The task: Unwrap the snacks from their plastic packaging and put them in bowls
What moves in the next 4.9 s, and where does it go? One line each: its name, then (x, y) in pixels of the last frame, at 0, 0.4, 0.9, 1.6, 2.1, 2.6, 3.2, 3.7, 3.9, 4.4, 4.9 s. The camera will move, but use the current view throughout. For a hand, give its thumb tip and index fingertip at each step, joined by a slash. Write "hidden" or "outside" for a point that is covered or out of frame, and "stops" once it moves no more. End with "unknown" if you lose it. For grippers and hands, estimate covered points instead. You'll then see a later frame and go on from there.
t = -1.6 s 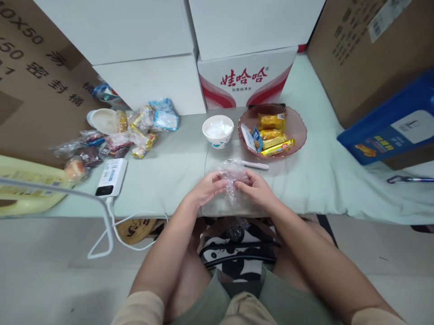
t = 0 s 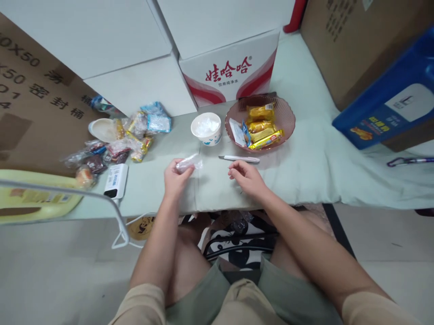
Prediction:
white paper cup with blue print: (206, 130) (206, 130) (206, 130) (206, 131) (288, 70) (311, 103) (283, 57) stops
white paper cup with blue print: (103, 130) (103, 130) (103, 130) (103, 130) (103, 130) (103, 130) (103, 130) (103, 130) (103, 130) (103, 130) (83, 133)
clear plastic wrap: (189, 164) (208, 106) hidden hidden hidden hidden hidden hidden hidden hidden hidden
left hand: (194, 165)/(186, 164) (203, 120)/(206, 114) (212, 137)/(214, 135) (208, 138)/(209, 137) (285, 88)/(286, 86) (319, 110)/(326, 104) (241, 182)/(238, 190) (225, 177)/(222, 186) (208, 178)/(204, 182) (185, 182)/(186, 190) (181, 188)/(191, 178)
right hand: (229, 171)/(229, 171) (232, 172)/(230, 174) (226, 174)/(224, 177) (225, 177)/(221, 180) (237, 173)/(234, 178) (251, 173)/(250, 178) (301, 136)/(300, 137) (299, 116)/(302, 107) (285, 109)/(280, 99) (132, 154)/(126, 151) (69, 131)/(71, 132)

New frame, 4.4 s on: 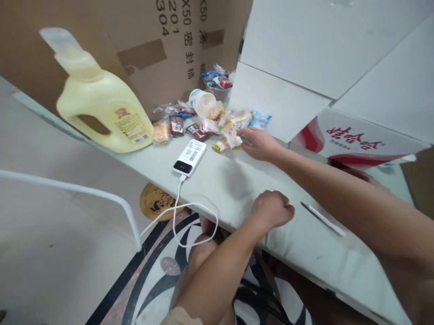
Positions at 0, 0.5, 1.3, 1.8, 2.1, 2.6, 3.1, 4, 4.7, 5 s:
white paper cup with blue print: (203, 103) (193, 91) (311, 155) stops
clear plastic wrap: hidden hidden (235, 138) (290, 156) (317, 207) (312, 193) (307, 186) (314, 219) (293, 194) (329, 221)
yellow snack bars: (231, 137) (231, 137) (231, 137) (285, 154) (314, 203) (306, 190) (301, 183) (310, 217) (310, 205) (302, 205)
white utility knife: (323, 219) (323, 219) (323, 219) (323, 219) (323, 219) (327, 211) (319, 211) (355, 215) stops
left hand: (288, 209)/(285, 217) (276, 210)/(279, 203) (295, 228)/(292, 228) (289, 208)/(284, 214) (332, 218)/(316, 207) (319, 199)/(303, 189) (318, 196)/(295, 187) (309, 221)/(307, 214) (281, 192)/(276, 184) (281, 194)/(280, 190)
right hand: (242, 145)/(234, 137) (195, 86)/(193, 87) (249, 151)/(248, 138) (289, 169)/(299, 149) (322, 226)/(323, 217) (336, 226)/(324, 216) (323, 225)/(310, 218) (315, 228)/(314, 211) (351, 229)/(351, 229) (329, 228)/(329, 220)

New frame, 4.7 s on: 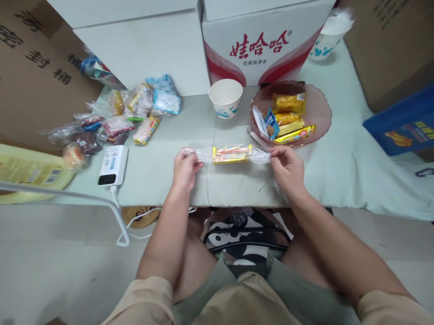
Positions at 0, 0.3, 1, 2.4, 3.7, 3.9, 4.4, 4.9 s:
clear plastic wrap: (203, 155) (252, 160) (218, 185) (219, 195) (196, 164) (200, 166) (195, 171) (207, 180)
yellow snack bars: (231, 154) (228, 158) (234, 167) (221, 176) (306, 92) (281, 105) (272, 120) (272, 122)
left hand: (198, 158)/(193, 152) (204, 159)/(202, 155) (210, 174)/(214, 171) (212, 174)/(208, 159) (178, 159)/(175, 146) (179, 160)/(175, 155) (178, 166)/(170, 159) (184, 175)/(191, 168)
right hand: (271, 157)/(271, 157) (254, 167)/(253, 159) (233, 204)/(234, 202) (233, 186)/(229, 176) (289, 116)/(317, 65) (278, 112)/(293, 80) (279, 119)/(278, 117) (228, 169)/(229, 153)

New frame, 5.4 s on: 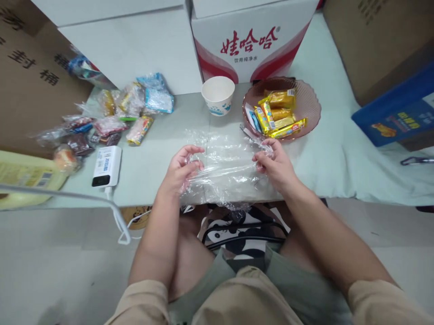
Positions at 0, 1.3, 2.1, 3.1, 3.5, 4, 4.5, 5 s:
clear plastic wrap: (227, 170) (211, 179) (212, 188) (222, 163) (223, 165) (225, 181) (226, 179) (227, 172)
left hand: (201, 163)/(196, 152) (177, 168)/(171, 169) (221, 167)/(220, 160) (210, 151)/(211, 156) (208, 160)/(210, 155) (214, 172)/(218, 166) (217, 174)/(213, 143) (214, 164)/(213, 158)
right hand: (258, 148)/(267, 144) (262, 165)/(266, 171) (234, 194)/(226, 186) (239, 161)/(230, 154) (241, 158)/(232, 152) (243, 173)/(234, 154) (229, 174)/(232, 170) (238, 165)/(234, 161)

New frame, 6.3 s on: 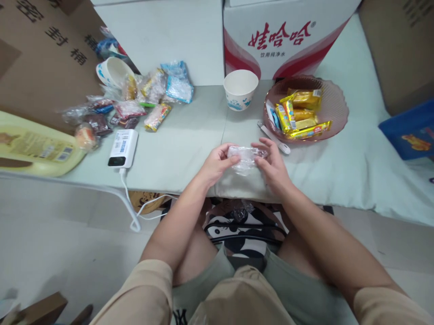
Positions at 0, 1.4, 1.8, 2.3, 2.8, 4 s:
white utility knife: (275, 139) (275, 139) (275, 139) (275, 139) (275, 139) (262, 146)
blue snack packet: (179, 90) (179, 90) (179, 94) (188, 106) (241, 153) (210, 131)
clear plastic wrap: hidden (176, 91) (177, 94) (185, 105) (243, 152) (212, 129)
left hand: (244, 157)/(240, 151) (216, 146)/(218, 148) (221, 147)/(226, 147) (222, 158)/(225, 159) (243, 156)/(239, 140) (219, 139)/(199, 122)
right hand: (251, 157)/(256, 142) (206, 75)/(207, 74) (182, 105)/(186, 84) (191, 115)/(193, 97) (254, 163)/(255, 152) (268, 158)/(263, 152)

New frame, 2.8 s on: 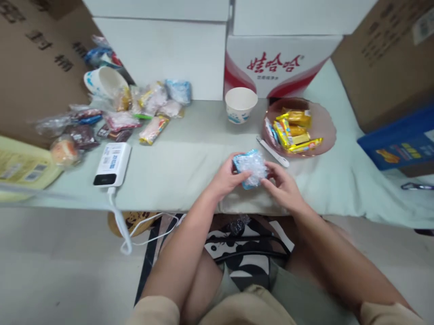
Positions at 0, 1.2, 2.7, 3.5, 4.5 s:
white utility knife: (273, 153) (267, 161) stops
blue snack packet: (250, 169) (215, 146) (252, 182) (246, 170) (245, 175)
clear plastic wrap: (252, 168) (218, 144) (236, 165) (223, 169) (238, 202)
left hand: (254, 173)/(245, 155) (225, 154)/(204, 137) (234, 161)/(226, 159) (212, 159)/(210, 161) (245, 185)/(244, 175)
right hand: (262, 178)/(261, 167) (273, 172)/(266, 167) (262, 182)/(253, 176) (272, 174)/(265, 166) (253, 180)/(248, 162)

